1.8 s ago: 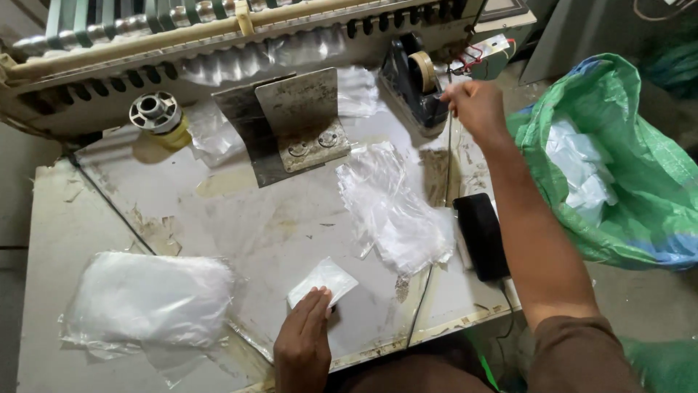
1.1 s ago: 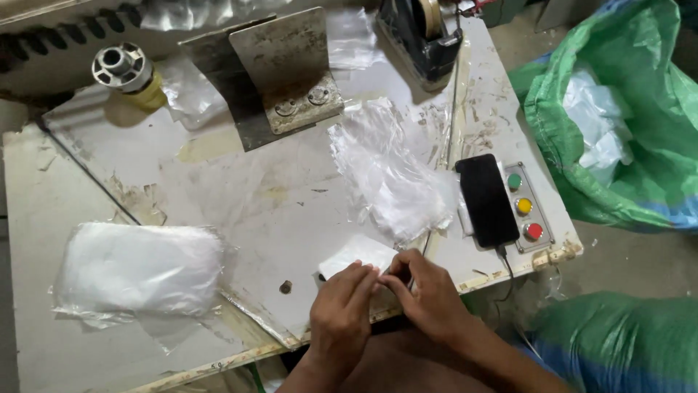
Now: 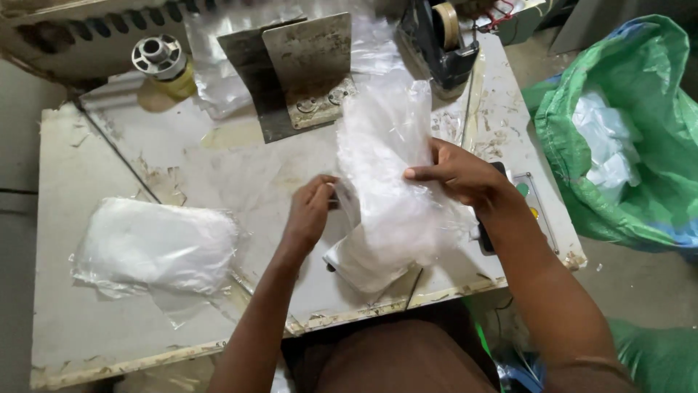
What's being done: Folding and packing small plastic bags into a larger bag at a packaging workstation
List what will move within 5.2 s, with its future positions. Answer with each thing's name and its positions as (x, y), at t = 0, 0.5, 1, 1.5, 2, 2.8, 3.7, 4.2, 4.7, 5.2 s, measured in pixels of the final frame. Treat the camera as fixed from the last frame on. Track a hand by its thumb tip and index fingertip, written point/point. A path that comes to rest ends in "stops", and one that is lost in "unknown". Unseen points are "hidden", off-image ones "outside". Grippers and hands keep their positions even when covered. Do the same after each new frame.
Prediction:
bundle of small clear plastic bags: (384, 186) (358, 309) (351, 332) (354, 347) (331, 272) (354, 219) (339, 232) (326, 258) (338, 263) (338, 256)
clear plastic wrapper bag: hidden hidden hidden hidden hidden (200, 250) (329, 237) (328, 256) (344, 263) (342, 259)
left hand: (331, 186)/(342, 182) (338, 300)/(332, 293) (335, 379)/(331, 367) (356, 375)/(346, 342) (319, 280)/(311, 246) (192, 263)/(194, 262) (346, 271)/(341, 246) (384, 302)/(399, 280) (360, 280)/(329, 237) (349, 272)/(330, 234)
right hand: (397, 172)/(398, 154) (383, 303)/(364, 291) (390, 302)/(379, 252) (376, 333)/(350, 341) (356, 280)/(349, 268) (355, 232)/(362, 216) (348, 244)/(346, 217) (379, 280)/(369, 269) (374, 230)/(368, 223) (344, 294)/(336, 240)

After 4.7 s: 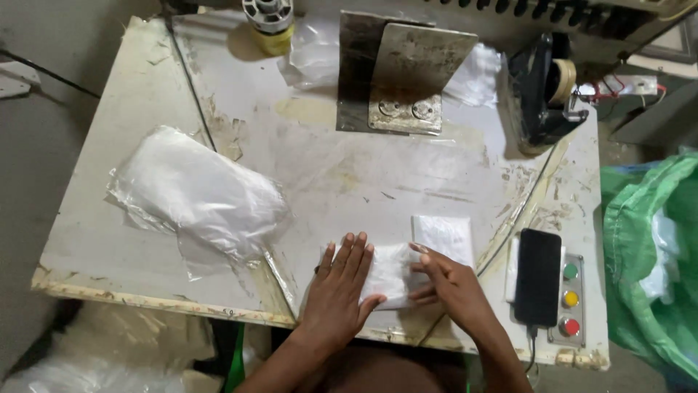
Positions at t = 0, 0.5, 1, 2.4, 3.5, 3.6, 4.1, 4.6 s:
bundle of small clear plastic bags: (376, 275) (374, 270) (382, 283) (388, 331) (380, 249) (383, 248) (410, 252) (452, 281)
clear plastic wrapper bag: (376, 275) (374, 270) (382, 274) (388, 331) (380, 249) (383, 248) (410, 252) (452, 281)
left hand: (386, 297)/(371, 245) (377, 285)/(372, 242) (382, 286)/(365, 246) (385, 305)/(375, 305) (380, 276)/(392, 259) (380, 273)/(395, 258) (415, 283)/(426, 267) (433, 287)/(447, 282)
right hand: (422, 255)/(410, 243) (365, 305)/(375, 249) (398, 283)/(397, 252) (396, 301)/(395, 307) (562, 86)/(548, 102) (579, 78)/(563, 91) (468, 214)/(464, 194) (439, 287)/(466, 268)

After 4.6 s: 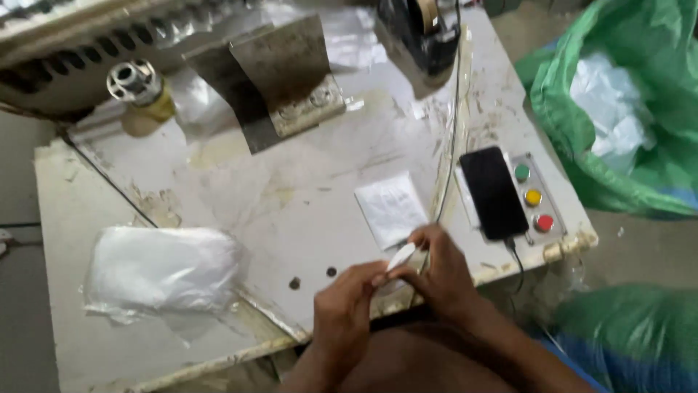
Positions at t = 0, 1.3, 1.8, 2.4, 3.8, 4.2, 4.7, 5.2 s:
bundle of small clear plastic bags: hidden hidden hidden (372, 67) (310, 307) (297, 287) (260, 269) (154, 316)
bundle of small clear plastic bags: (354, 42) (336, 47) (346, 45) (450, 105) (412, 260) (396, 246) (401, 224) (405, 198)
left hand: (372, 279)/(385, 268) (338, 241)/(333, 221) (341, 242)/(338, 224) (413, 177)/(393, 168) (310, 305)/(301, 307) (289, 288)/(290, 278) (232, 292)/(230, 294) (163, 331)/(150, 307)
right hand: (393, 271)/(415, 241) (349, 27)/(348, 46) (340, 57)/(337, 52) (471, 129)/(468, 121) (373, 254)/(362, 245) (374, 242)/(365, 235) (396, 207)/(388, 202) (373, 168)/(385, 115)

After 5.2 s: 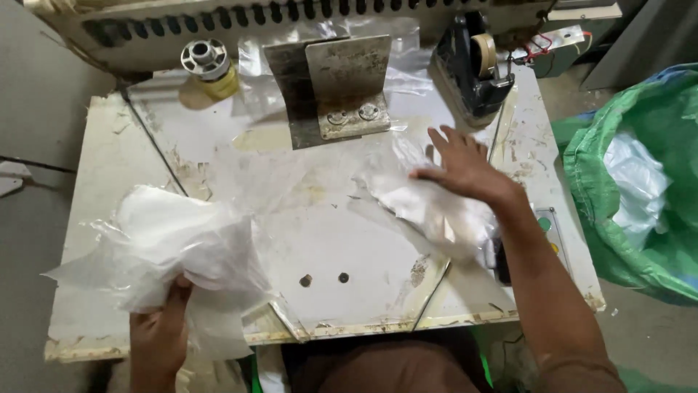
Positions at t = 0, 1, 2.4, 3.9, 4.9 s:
bundle of small clear plastic bags: (180, 262) (335, 245) (366, 375) (370, 240) (323, 251)
clear plastic wrapper bag: hidden hidden hidden (221, 255) (306, 250)
left hand: (187, 277)/(177, 254) (323, 225)/(326, 220) (303, 370)/(328, 369) (214, 254)/(226, 257) (351, 284)/(361, 271)
right hand: (410, 171)/(429, 126) (397, 199)/(350, 230) (383, 377)/(354, 367) (365, 261)/(370, 236) (360, 255)/(360, 268)

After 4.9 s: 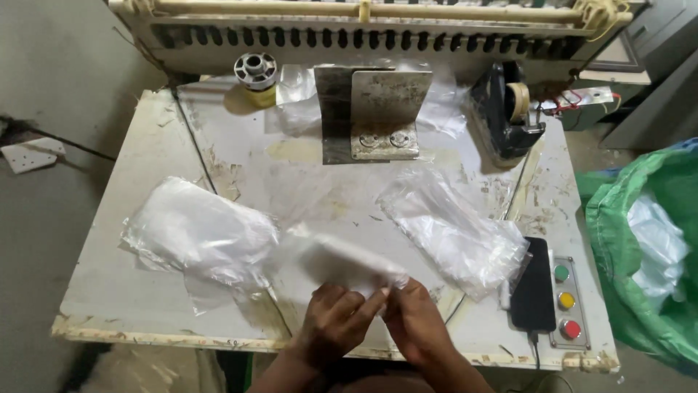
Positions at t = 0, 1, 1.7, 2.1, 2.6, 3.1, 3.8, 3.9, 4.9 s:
bundle of small clear plastic bags: (349, 265) (365, 296) (378, 309) (390, 363) (386, 359) (388, 288) (387, 279) (392, 279) (420, 321)
clear plastic wrapper bag: (333, 262) (366, 291) (378, 296) (390, 363) (386, 359) (388, 288) (387, 279) (392, 279) (420, 321)
left hand: (375, 302)/(387, 290) (372, 309)/(368, 265) (375, 299)/(369, 267) (380, 336)/(381, 323) (379, 320)/(380, 321) (367, 280)/(380, 263) (377, 301)/(397, 291) (383, 301)/(403, 292) (400, 195)/(384, 177)
right hand: (383, 275)/(381, 288) (357, 333)/(362, 278) (390, 293)/(387, 269) (399, 326)/(392, 328) (390, 324)/(390, 331) (435, 241)/(431, 204) (541, 126)/(526, 134) (526, 152)/(523, 162) (445, 242)/(453, 215)

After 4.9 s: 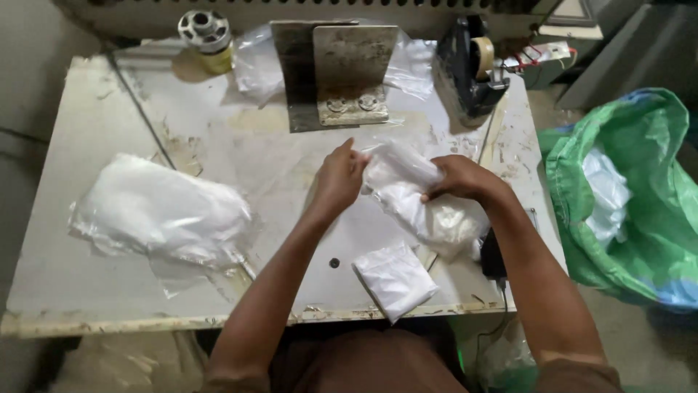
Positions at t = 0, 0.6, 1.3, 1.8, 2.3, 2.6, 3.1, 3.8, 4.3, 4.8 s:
bundle of small clear plastic bags: (420, 196) (433, 206) (491, 155) (433, 147) (388, 180) (370, 199) (378, 345) (356, 347) (363, 280) (368, 304)
single crumpled clear plastic bag: hidden (355, 158) (324, 173) (272, 269) hidden hidden hidden hidden hidden hidden
left hand: (373, 161)/(356, 144) (337, 137)/(336, 129) (280, 143)/(254, 105) (250, 264)/(267, 243) outside (294, 257)/(317, 227) (352, 335)/(361, 328) (319, 373)/(327, 351) (336, 282)/(311, 251) (269, 255)/(260, 226)
right hand: (420, 206)/(425, 180) (449, 212)/(452, 208) (492, 181)/(490, 168) (430, 158)/(432, 147) (389, 182)/(389, 171) (384, 211)/(375, 200) (401, 338)/(377, 331) (381, 353)/(350, 347) (375, 282)/(373, 273) (373, 295)/(364, 294)

